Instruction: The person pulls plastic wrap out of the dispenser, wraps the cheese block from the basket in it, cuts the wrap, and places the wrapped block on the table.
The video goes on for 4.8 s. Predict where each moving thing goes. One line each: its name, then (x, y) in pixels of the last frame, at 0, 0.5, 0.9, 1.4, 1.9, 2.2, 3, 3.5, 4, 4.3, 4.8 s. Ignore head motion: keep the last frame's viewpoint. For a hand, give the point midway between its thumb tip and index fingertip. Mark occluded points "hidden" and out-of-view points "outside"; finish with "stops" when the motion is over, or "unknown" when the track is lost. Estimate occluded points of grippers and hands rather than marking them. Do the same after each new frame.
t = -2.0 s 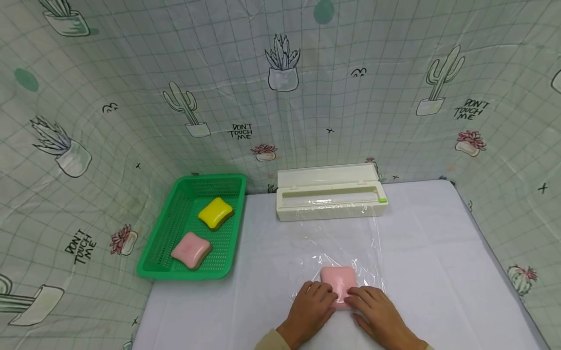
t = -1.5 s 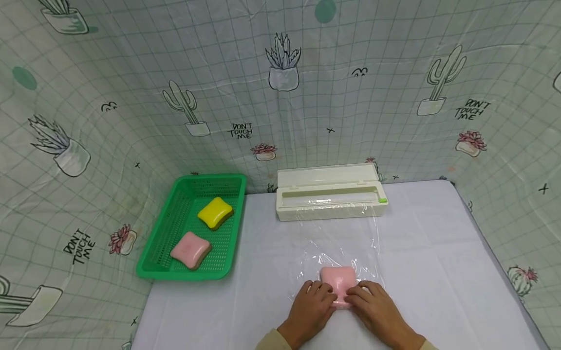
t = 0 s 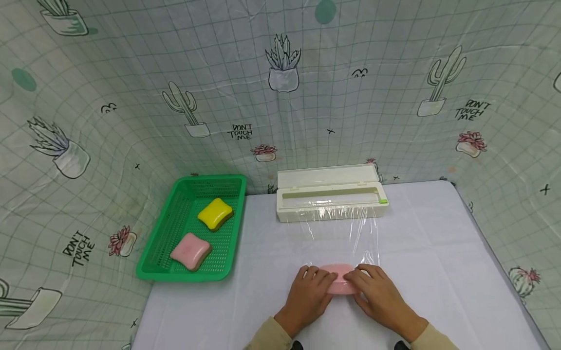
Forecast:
pink square cheese block: (339, 279) (340, 270) (339, 263) (336, 256) (336, 251) (332, 248) (332, 240) (334, 238) stops
clear plastic wrap sheet: (337, 250) (338, 245) (336, 244) (336, 242) (336, 242) (333, 240) (331, 236) stops
left hand: (335, 281) (333, 271) (332, 259) (328, 245) (331, 246) (330, 245) (328, 241) (327, 239) (334, 237) (339, 229) (350, 221)
right hand: (350, 282) (348, 269) (345, 258) (342, 244) (341, 235) (335, 239) (336, 240) (335, 238) (369, 211) (376, 204) (378, 204)

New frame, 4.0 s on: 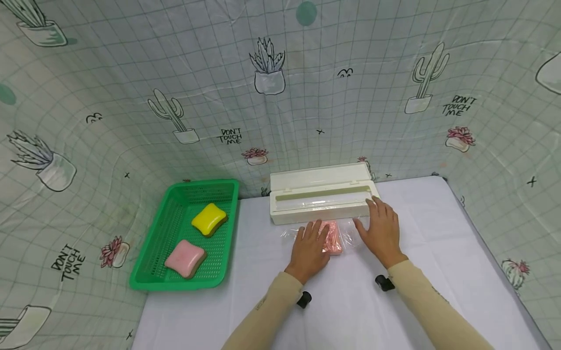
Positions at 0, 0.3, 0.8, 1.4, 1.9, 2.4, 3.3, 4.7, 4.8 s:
left hand: (329, 237) (333, 229) (343, 220) (347, 218) (348, 216) (347, 215) (361, 208) (377, 198) (376, 197)
right hand: (361, 209) (369, 202) (371, 202) (370, 201) (370, 200) (368, 201) (373, 200) stops

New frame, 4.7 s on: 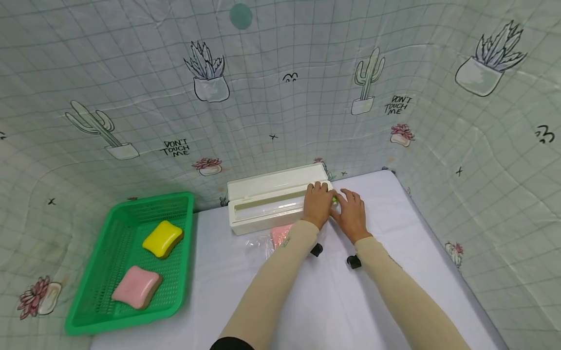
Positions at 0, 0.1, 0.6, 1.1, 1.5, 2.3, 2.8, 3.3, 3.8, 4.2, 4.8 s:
small green cutter slider: (335, 200) (335, 200) (331, 199) (325, 201) (312, 203) (288, 209) (285, 209) (279, 211) (254, 215) (242, 218) (234, 219)
left hand: (335, 197) (334, 196) (326, 200) (319, 200) (307, 203) (288, 208) (284, 208) (278, 209) (254, 215) (243, 217) (234, 219)

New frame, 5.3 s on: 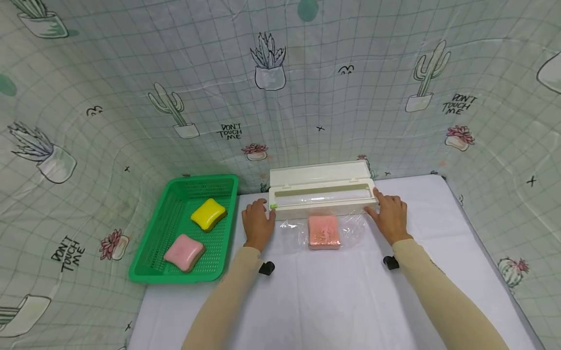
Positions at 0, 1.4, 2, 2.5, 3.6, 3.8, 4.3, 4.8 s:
pink square cheese block: (323, 231) (323, 231) (323, 231) (322, 233) (324, 233) (323, 235) (319, 243) (320, 246)
clear plastic wrap sheet: (323, 231) (323, 234) (323, 234) (323, 234) (323, 233) (322, 235) (319, 243) (321, 251)
left hand: (273, 205) (284, 226) (286, 232) (281, 229) (325, 234) (323, 235) (319, 243) (316, 254)
right hand: (371, 198) (366, 222) (365, 228) (370, 229) (329, 233) (329, 236) (324, 253) (341, 254)

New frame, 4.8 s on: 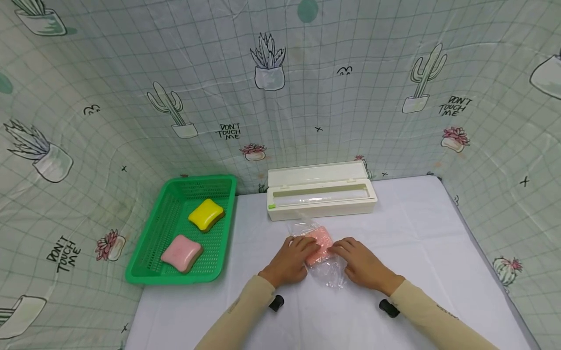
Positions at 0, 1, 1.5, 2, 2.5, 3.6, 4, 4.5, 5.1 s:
pink square cheese block: (318, 246) (317, 247) (318, 248) (318, 247) (317, 247) (316, 247) (317, 251) (319, 258) (320, 258)
left hand: (314, 254) (315, 253) (317, 251) (312, 248) (311, 245) (316, 254) (317, 258) (310, 242) (304, 229)
right hand: (339, 253) (332, 251) (331, 244) (331, 250) (320, 253) (325, 252) (326, 257) (325, 240) (318, 226)

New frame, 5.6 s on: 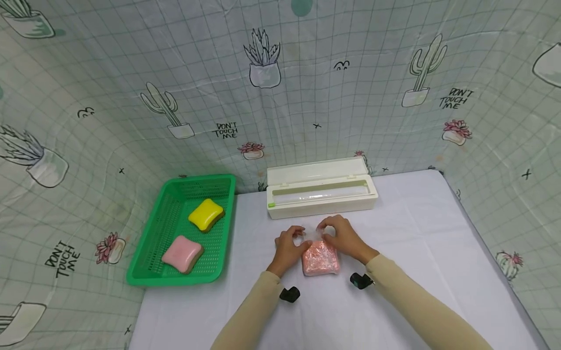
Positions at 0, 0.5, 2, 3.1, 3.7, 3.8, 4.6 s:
left hand: (310, 234) (312, 245) (316, 259) (325, 264) (325, 263) (324, 263) (320, 257)
right hand: (322, 231) (328, 246) (329, 257) (338, 247) (334, 248) (334, 249) (336, 244)

